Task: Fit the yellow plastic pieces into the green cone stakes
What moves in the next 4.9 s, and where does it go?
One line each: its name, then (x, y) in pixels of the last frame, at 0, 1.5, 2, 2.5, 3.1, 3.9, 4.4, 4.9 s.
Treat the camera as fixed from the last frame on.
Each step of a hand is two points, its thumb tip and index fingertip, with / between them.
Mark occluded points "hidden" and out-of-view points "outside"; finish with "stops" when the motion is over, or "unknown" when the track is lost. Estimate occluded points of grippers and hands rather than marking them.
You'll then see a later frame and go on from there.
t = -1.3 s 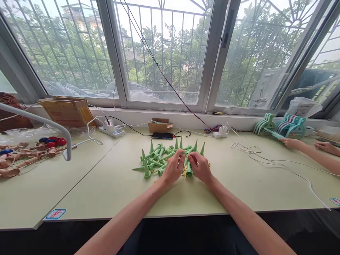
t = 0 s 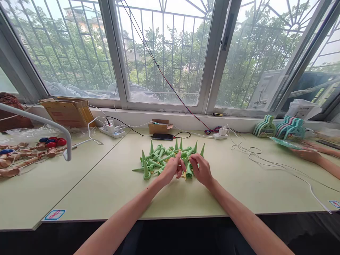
left hand: (182, 152)/(184, 171) (187, 158)/(185, 165) (187, 160)/(185, 162) (187, 161)/(189, 158) (190, 165)/(190, 156) (189, 161)/(193, 159) (191, 161)/(186, 153) (192, 167)/(187, 153)

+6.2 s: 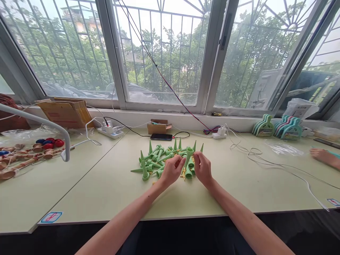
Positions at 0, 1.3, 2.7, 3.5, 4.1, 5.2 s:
left hand: (186, 158)/(180, 167) (182, 153)/(185, 163) (186, 158)/(186, 158) (188, 167)/(189, 157) (188, 169)/(192, 157) (184, 155)/(185, 159)
right hand: (195, 155)/(193, 159) (191, 160)/(188, 162) stops

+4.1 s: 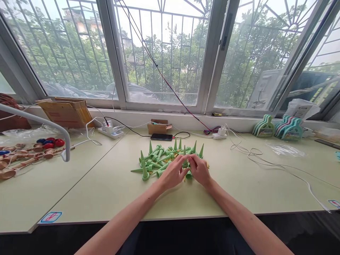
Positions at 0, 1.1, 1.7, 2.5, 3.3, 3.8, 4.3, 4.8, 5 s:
left hand: (188, 169)/(192, 157) (185, 155)/(186, 159) (190, 167)/(185, 158) (187, 165)/(187, 158) (185, 163)/(187, 157) (185, 162)/(187, 157) (182, 156)/(180, 153) stops
right hand: (190, 158)/(188, 161) (190, 159)/(187, 160) (189, 159)/(188, 158) (190, 158)/(189, 161) (190, 158)/(193, 167) (190, 157)/(192, 167) (192, 156)/(191, 163) (189, 159)/(189, 164) (188, 159)/(188, 163)

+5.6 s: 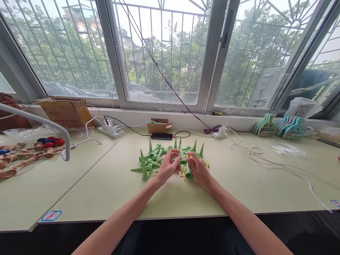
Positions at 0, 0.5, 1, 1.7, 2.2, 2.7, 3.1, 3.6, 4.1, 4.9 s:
green plastic cone stake: (182, 156) (183, 154) (184, 154) (186, 157) (185, 160) (185, 160) (186, 161) (187, 161) (187, 157) (187, 157)
left hand: (183, 156)/(180, 154) (184, 159)/(181, 154) (185, 160)/(182, 154) (187, 163)/(186, 154) (184, 165)/(186, 160) (184, 162)/(187, 157) (186, 158)/(185, 154) (188, 159)/(186, 156) (187, 161)/(185, 154) (188, 164)/(187, 154)
right hand: (188, 159)/(185, 158) (187, 159)/(191, 165) (187, 160)/(194, 167) (190, 157)/(195, 169) (190, 157)/(195, 169) (192, 156)/(194, 168) stops

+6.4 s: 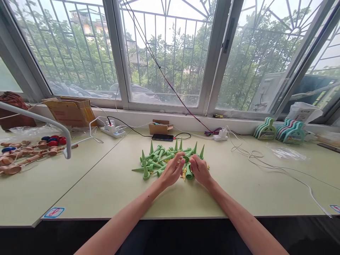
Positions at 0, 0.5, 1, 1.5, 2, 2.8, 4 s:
left hand: (185, 160)/(186, 157) (183, 159)/(185, 159) (185, 161)/(185, 162) (187, 163)/(184, 161) (185, 163)/(184, 154) (187, 168)/(185, 158) (185, 170)/(187, 160)
right hand: (191, 159)/(191, 165) (190, 160)/(189, 164) (189, 160)/(191, 166) (189, 160)/(194, 166) (188, 160)/(194, 168) (187, 163)/(191, 172) (188, 161)/(189, 171)

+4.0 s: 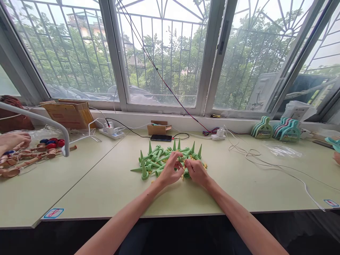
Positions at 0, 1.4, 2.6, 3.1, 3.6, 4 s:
left hand: (183, 169)/(184, 160) (183, 158)/(182, 158) (185, 168)/(188, 167) (184, 172)/(187, 171) (185, 174)/(188, 175) (183, 162)/(183, 163)
right hand: (186, 161)/(187, 170) (186, 161)/(188, 170) (187, 159)/(189, 168) (187, 158)/(190, 167) (190, 156)/(191, 166) (191, 154)/(190, 163)

